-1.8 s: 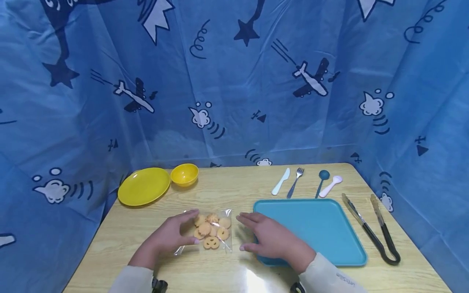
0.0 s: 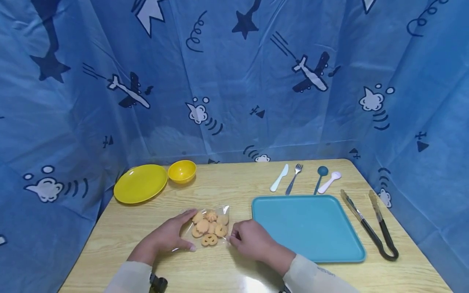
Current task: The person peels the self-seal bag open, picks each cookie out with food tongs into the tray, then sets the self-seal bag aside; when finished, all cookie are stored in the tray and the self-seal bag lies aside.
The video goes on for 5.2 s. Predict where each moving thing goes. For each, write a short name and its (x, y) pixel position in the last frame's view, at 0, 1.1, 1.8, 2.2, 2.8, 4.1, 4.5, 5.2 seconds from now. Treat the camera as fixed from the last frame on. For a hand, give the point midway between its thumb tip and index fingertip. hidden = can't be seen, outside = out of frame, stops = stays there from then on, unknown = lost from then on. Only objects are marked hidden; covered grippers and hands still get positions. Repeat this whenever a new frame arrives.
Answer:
right hand: (232, 235) (226, 225) (238, 219) (239, 220) (233, 224) stops

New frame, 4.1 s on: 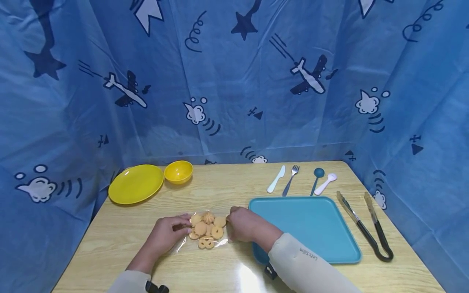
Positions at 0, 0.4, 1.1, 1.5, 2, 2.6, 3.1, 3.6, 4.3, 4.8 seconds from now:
metal food tongs with black handles: (367, 226) (367, 226) (367, 226) (367, 226) (367, 226) (367, 226) (363, 220) (363, 221) (312, 205) (263, 225)
right hand: (230, 227) (230, 227) (228, 224) (228, 221) (247, 213) (343, 203) (361, 217) (361, 225) (315, 206) (269, 228)

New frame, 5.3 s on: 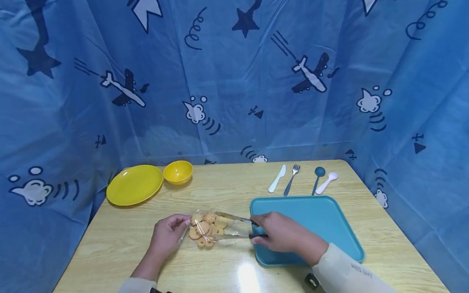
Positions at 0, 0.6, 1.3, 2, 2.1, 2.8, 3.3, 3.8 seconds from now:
metal food tongs with black handles: (248, 228) (249, 225) (254, 221) (256, 217) (255, 217) (249, 216) (257, 216) (294, 215)
plain round cookie: (221, 222) (221, 222) (221, 222) (221, 222) (221, 222) (220, 219) (225, 217) (261, 211)
right hand: (250, 225) (252, 223) (255, 218) (257, 216) (257, 216) (253, 216) (260, 217) (292, 216)

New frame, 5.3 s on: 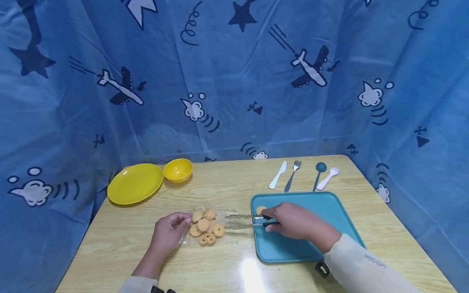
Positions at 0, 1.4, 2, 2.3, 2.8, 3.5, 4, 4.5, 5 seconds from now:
metal food tongs with black handles: (259, 220) (258, 222) (299, 214) (312, 217) (313, 217) (312, 216) (296, 214) (253, 221) (242, 221)
flower-shaped cookie with center hole: (218, 230) (225, 223) (265, 209) (278, 210) stops
right hand: (262, 219) (261, 220) (300, 212) (312, 214) (312, 215) (312, 216) (296, 213) (256, 220) (246, 219)

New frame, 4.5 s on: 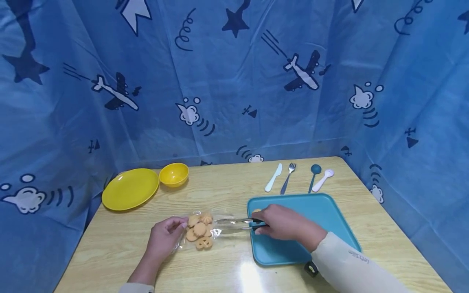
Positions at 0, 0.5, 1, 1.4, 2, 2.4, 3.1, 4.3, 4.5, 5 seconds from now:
metal food tongs with black handles: (249, 224) (238, 224) (233, 224) (234, 223) (253, 224) (291, 217) (325, 219) (323, 220) (323, 224) (326, 220)
round swirl cookie: (199, 230) (199, 230) (200, 227) (202, 228) (221, 225) (257, 213) (292, 212) (292, 211) (291, 215) (293, 211)
right hand: (253, 222) (242, 222) (236, 222) (239, 222) (258, 222) (292, 215) (325, 219) stops

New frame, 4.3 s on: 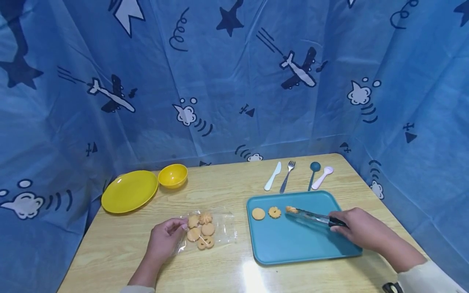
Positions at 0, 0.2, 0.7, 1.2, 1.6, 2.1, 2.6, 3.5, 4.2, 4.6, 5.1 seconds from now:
metal food tongs with black handles: (322, 218) (323, 222) (326, 218) (327, 219) (318, 217) (262, 220) (242, 220) (235, 220) (272, 225) (313, 219) (340, 221)
ridged swirl cookie: (206, 218) (206, 218) (206, 218) (206, 218) (206, 218) (206, 218) (206, 218) (208, 218) (241, 221) (280, 208) (309, 209)
right hand: (324, 219) (324, 222) (325, 219) (327, 220) (316, 217) (267, 221) (245, 221) (241, 223) (273, 223) (312, 219) (339, 223)

